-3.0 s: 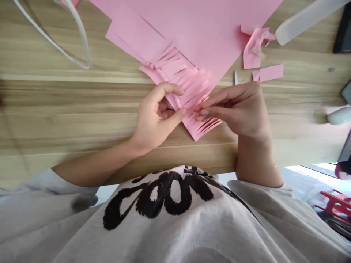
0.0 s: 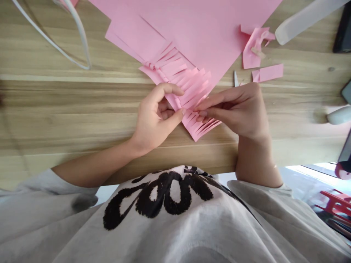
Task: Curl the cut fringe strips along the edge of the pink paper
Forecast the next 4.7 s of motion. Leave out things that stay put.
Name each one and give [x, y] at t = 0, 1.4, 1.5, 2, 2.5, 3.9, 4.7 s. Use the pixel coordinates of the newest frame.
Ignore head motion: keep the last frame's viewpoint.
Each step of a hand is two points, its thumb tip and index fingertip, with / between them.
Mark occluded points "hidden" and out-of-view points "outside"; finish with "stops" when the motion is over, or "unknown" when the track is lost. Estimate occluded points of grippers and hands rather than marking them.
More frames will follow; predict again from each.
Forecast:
right hand: [198, 115]/[199, 105] [195, 119]/[200, 109] [197, 115]/[198, 105] [196, 116]/[201, 107] [205, 116]/[204, 109] [202, 115]/[203, 109] [197, 118]/[204, 113]

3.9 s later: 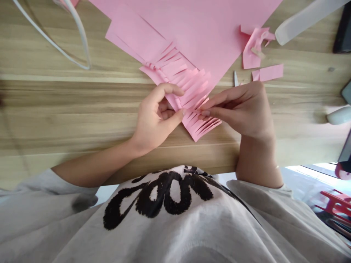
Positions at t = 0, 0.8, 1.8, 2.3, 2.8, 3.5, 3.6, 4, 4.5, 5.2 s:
right hand: [202, 115]/[203, 109] [197, 118]/[204, 113] [198, 114]/[200, 113] [197, 123]/[201, 119] [199, 122]/[202, 122] [199, 112]/[202, 112] [196, 115]/[201, 112] [195, 114]/[198, 112] [195, 113]/[198, 110] [201, 106]/[199, 103]

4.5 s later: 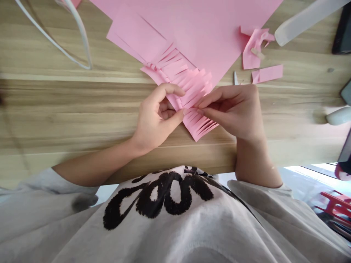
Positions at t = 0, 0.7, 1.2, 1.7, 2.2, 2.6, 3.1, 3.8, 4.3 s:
right hand: [196, 112]/[199, 110] [201, 105]/[199, 103] [197, 112]/[200, 109] [203, 109]/[199, 107] [197, 113]/[201, 111] [196, 116]/[202, 116] [198, 109]/[199, 107] [193, 115]/[202, 111] [191, 118]/[200, 116]

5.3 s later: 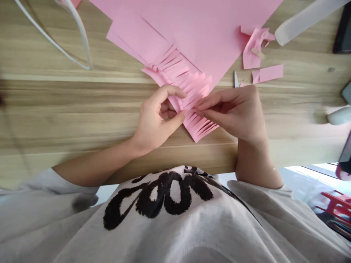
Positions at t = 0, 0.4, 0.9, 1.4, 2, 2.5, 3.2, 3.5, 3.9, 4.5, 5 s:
left hand: [190, 113]/[185, 98] [191, 114]/[186, 100] [192, 114]/[186, 99] [192, 115]/[187, 100] [192, 115]/[187, 101] [192, 115]/[187, 101] [189, 116]/[188, 101] [190, 116]/[189, 102] stops
right hand: [197, 113]/[198, 110] [196, 117]/[199, 116] [195, 116]/[197, 115] [194, 117]/[199, 118] [192, 119]/[198, 117] [194, 118]/[196, 116] [195, 116]/[195, 115] [194, 116]/[195, 117] [194, 116]/[194, 117] [192, 120]/[196, 121] [192, 119]/[195, 120]

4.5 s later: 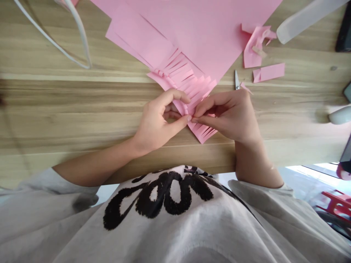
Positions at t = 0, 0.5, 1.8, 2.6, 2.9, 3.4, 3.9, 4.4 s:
right hand: [192, 120]/[196, 120] [193, 118]/[196, 120] [191, 119]/[194, 120] [192, 118]/[193, 120] [192, 118]/[193, 119] [192, 119]/[195, 120] [188, 121]/[195, 121] [186, 122]/[195, 121]

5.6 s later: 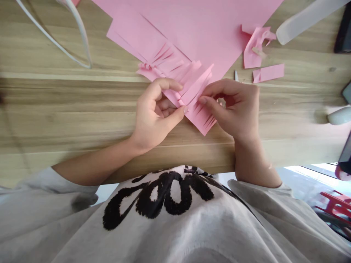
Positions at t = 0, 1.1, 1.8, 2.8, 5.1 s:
fringed pink paper strip: [185, 87] [184, 85] [185, 86] [185, 86] [182, 79]
left hand: [193, 108]/[181, 90] [190, 111]/[181, 90] [191, 112]/[183, 90] [191, 110]/[181, 90] [188, 124]/[190, 110]
right hand: [196, 100]/[202, 102] [198, 101]/[204, 99] [210, 89]/[213, 87] [226, 75]/[212, 85] [203, 99]/[206, 96]

